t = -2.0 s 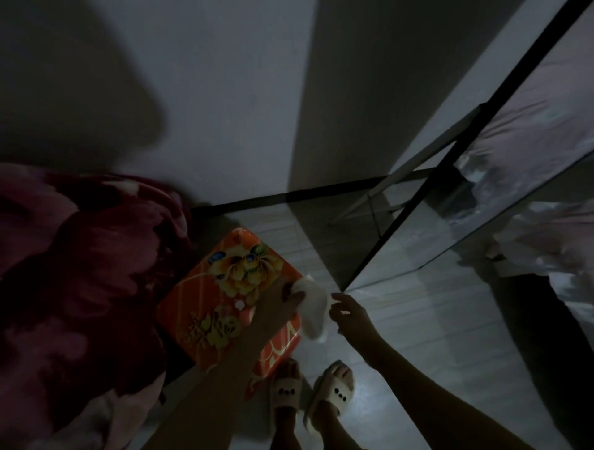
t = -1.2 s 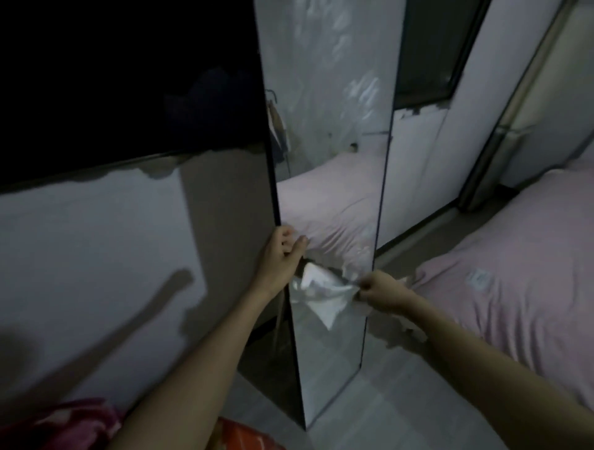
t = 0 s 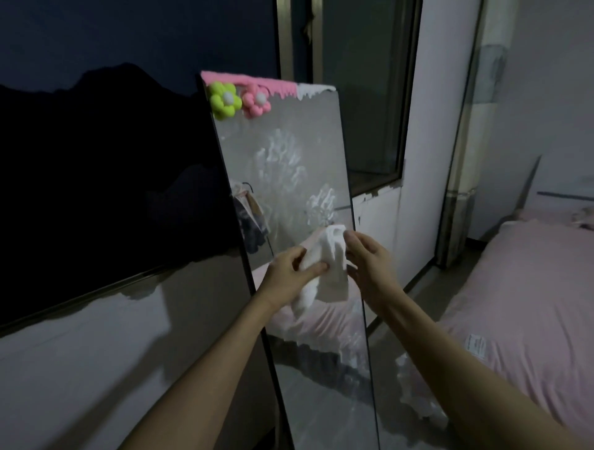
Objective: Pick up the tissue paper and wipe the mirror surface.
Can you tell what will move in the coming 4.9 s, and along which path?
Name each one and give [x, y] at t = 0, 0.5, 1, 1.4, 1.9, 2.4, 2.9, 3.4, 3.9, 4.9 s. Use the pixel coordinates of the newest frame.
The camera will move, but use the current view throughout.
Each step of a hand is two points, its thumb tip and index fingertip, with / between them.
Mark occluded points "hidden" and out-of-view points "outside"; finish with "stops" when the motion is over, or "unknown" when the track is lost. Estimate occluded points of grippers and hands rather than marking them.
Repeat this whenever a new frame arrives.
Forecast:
white tissue paper: [324, 265] [326, 178] [261, 132] [300, 173] [258, 140] [260, 133] [309, 171] [311, 166] [319, 165] [321, 150]
left hand: [326, 262]/[310, 268] [290, 153]/[291, 146] [221, 108]/[233, 121] [233, 121]/[261, 122] [232, 125]/[258, 122] [226, 98]/[258, 98] [213, 71]/[185, 53] [248, 94]/[241, 81] [271, 83]/[260, 67] [275, 90]/[268, 67]
right hand: [345, 235]/[332, 233] [338, 170]/[337, 165] [266, 138]/[268, 119] [306, 157]/[304, 149] [261, 144]/[253, 119] [257, 124]/[252, 112] [314, 156]/[314, 147] [318, 147]/[314, 146] [321, 147]/[319, 144] [326, 138]/[331, 126]

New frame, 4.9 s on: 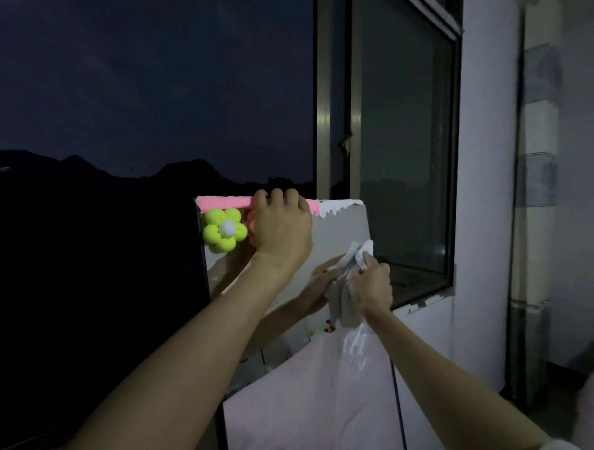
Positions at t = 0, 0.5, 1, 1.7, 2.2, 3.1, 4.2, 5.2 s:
white tissue paper: [354, 278] [278, 276] [237, 279] [240, 272] [239, 319] [297, 408] [343, 357] [369, 332]
left hand: [299, 217]/[294, 192] [251, 199]/[237, 196] [209, 211]/[207, 179] [203, 223]/[202, 188] [216, 233]/[196, 197] [236, 297]/[214, 249] [308, 242]/[304, 200] [314, 221]/[304, 200]
right hand: [360, 266]/[367, 250] [280, 290]/[274, 264] [238, 300]/[231, 272] [262, 284]/[240, 268] [261, 330]/[235, 321] [313, 399]/[300, 401] [363, 354]/[348, 351] [377, 314]/[375, 314]

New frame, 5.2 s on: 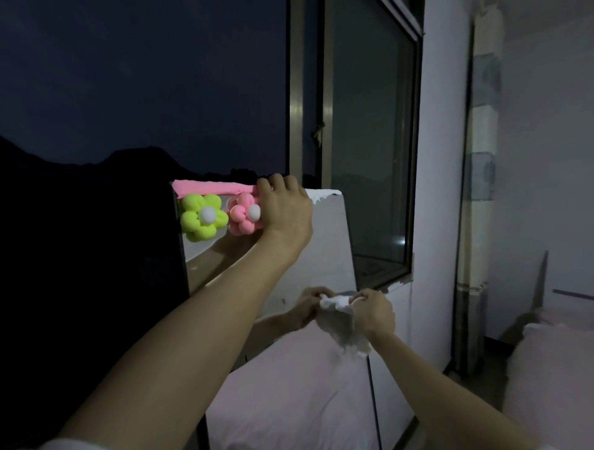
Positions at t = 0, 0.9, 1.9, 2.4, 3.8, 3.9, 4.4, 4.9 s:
white tissue paper: [347, 315] [326, 202] [342, 293] [348, 332] [328, 341] [300, 367] [297, 416] [295, 393]
left hand: [297, 208]/[286, 187] [303, 196]/[296, 180] [298, 206]/[285, 189] [306, 213]/[289, 181] [310, 323]/[304, 297] [292, 325]/[289, 307] [270, 371]/[280, 347] [302, 377]/[273, 366]
right hand: [355, 298]/[352, 299] [332, 207]/[326, 196] [347, 293]/[351, 288] [349, 334]/[357, 332] [329, 341]/[322, 333] [308, 365]/[292, 354] [304, 392]/[291, 395] [316, 352]/[286, 359]

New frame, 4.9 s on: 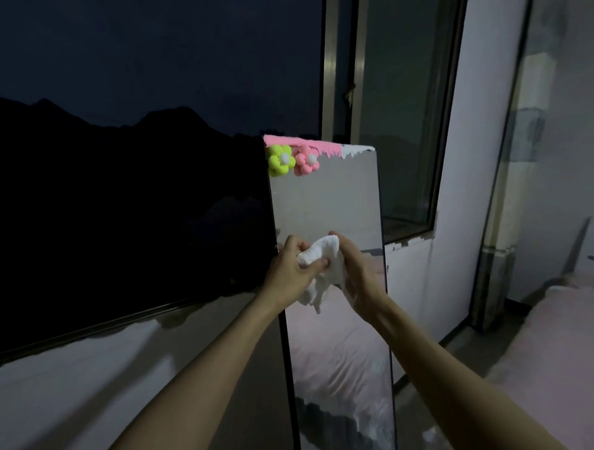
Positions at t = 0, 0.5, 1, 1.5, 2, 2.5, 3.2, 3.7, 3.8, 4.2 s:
white tissue paper: [322, 264] [322, 222] [310, 183] [296, 191] [272, 208] [267, 187] [282, 287] [287, 351] [289, 361] [295, 355]
left hand: [326, 257]/[309, 252] [283, 199]/[283, 193] [258, 173]/[264, 187] [253, 173]/[259, 188] [252, 172]/[261, 183] [254, 170]/[265, 180] [248, 215]/[254, 231] [261, 271]/[259, 261] [260, 279]/[259, 272] [267, 306]/[271, 301]
right hand: [336, 241]/[317, 246] [324, 206]/[326, 194] [309, 186]/[313, 171] [300, 195]/[298, 184] [274, 210]/[270, 198] [271, 194]/[267, 183] [281, 305]/[271, 290] [280, 374]/[274, 355] [287, 384]/[278, 367] [287, 376]/[280, 363]

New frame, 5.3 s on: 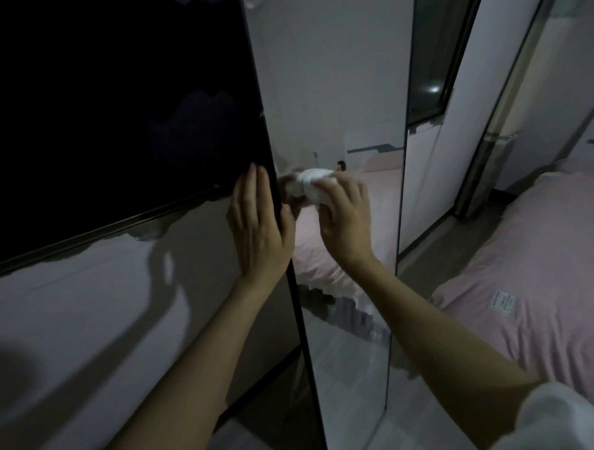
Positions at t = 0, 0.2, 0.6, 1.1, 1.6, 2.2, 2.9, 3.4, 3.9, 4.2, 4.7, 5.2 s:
white tissue paper: [319, 186] [328, 257] [340, 184] [338, 238] [320, 241] [312, 278] [354, 162] [374, 193] [372, 237] [386, 186] [400, 179] [400, 193]
left hand: [279, 202]/[258, 169] [274, 203]/[253, 175] [283, 202]/[262, 173] [282, 209]/[265, 181] [274, 212]/[263, 184] [270, 219]/[258, 190] [267, 189]/[256, 171] [270, 191]/[279, 199] [272, 196]/[255, 180] [274, 195]/[263, 180] [274, 194]/[266, 182] [269, 192]/[265, 176]
right hand: [320, 199]/[318, 179] [329, 278]/[320, 260] [337, 200]/[336, 180] [343, 246]/[337, 233] [322, 251]/[323, 232] [314, 290]/[312, 270] [353, 177]/[357, 159] [372, 199]/[377, 186] [373, 236]/[375, 230] [373, 201]/[373, 189] [389, 188]/[394, 178] [397, 201]/[405, 193]

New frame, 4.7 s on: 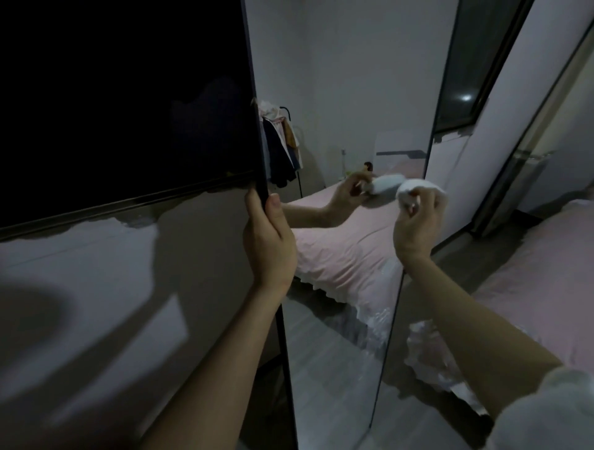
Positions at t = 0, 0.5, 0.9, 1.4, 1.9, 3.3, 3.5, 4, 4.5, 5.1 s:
white tissue paper: [418, 193] [415, 208] [398, 263] [395, 258] [382, 217] [300, 305] [306, 290] [287, 370] [230, 375] [238, 389]
left hand: [269, 197]/[263, 182] [263, 195]/[261, 176] [260, 197]/[253, 183] [260, 199]/[255, 184] [264, 198]/[256, 183] [271, 224]/[280, 240] [267, 230]/[276, 240] [262, 271]/[265, 256] [217, 299]/[234, 307] [209, 311]/[220, 306]
right hand: [404, 201]/[410, 191] [411, 216]/[421, 209] [397, 250]/[399, 257] [396, 253]/[395, 254] [368, 237]/[378, 220] [298, 328]/[295, 310] [309, 299]/[313, 280] [281, 344]/[277, 332] [242, 343]/[234, 341] [230, 345]/[202, 311]

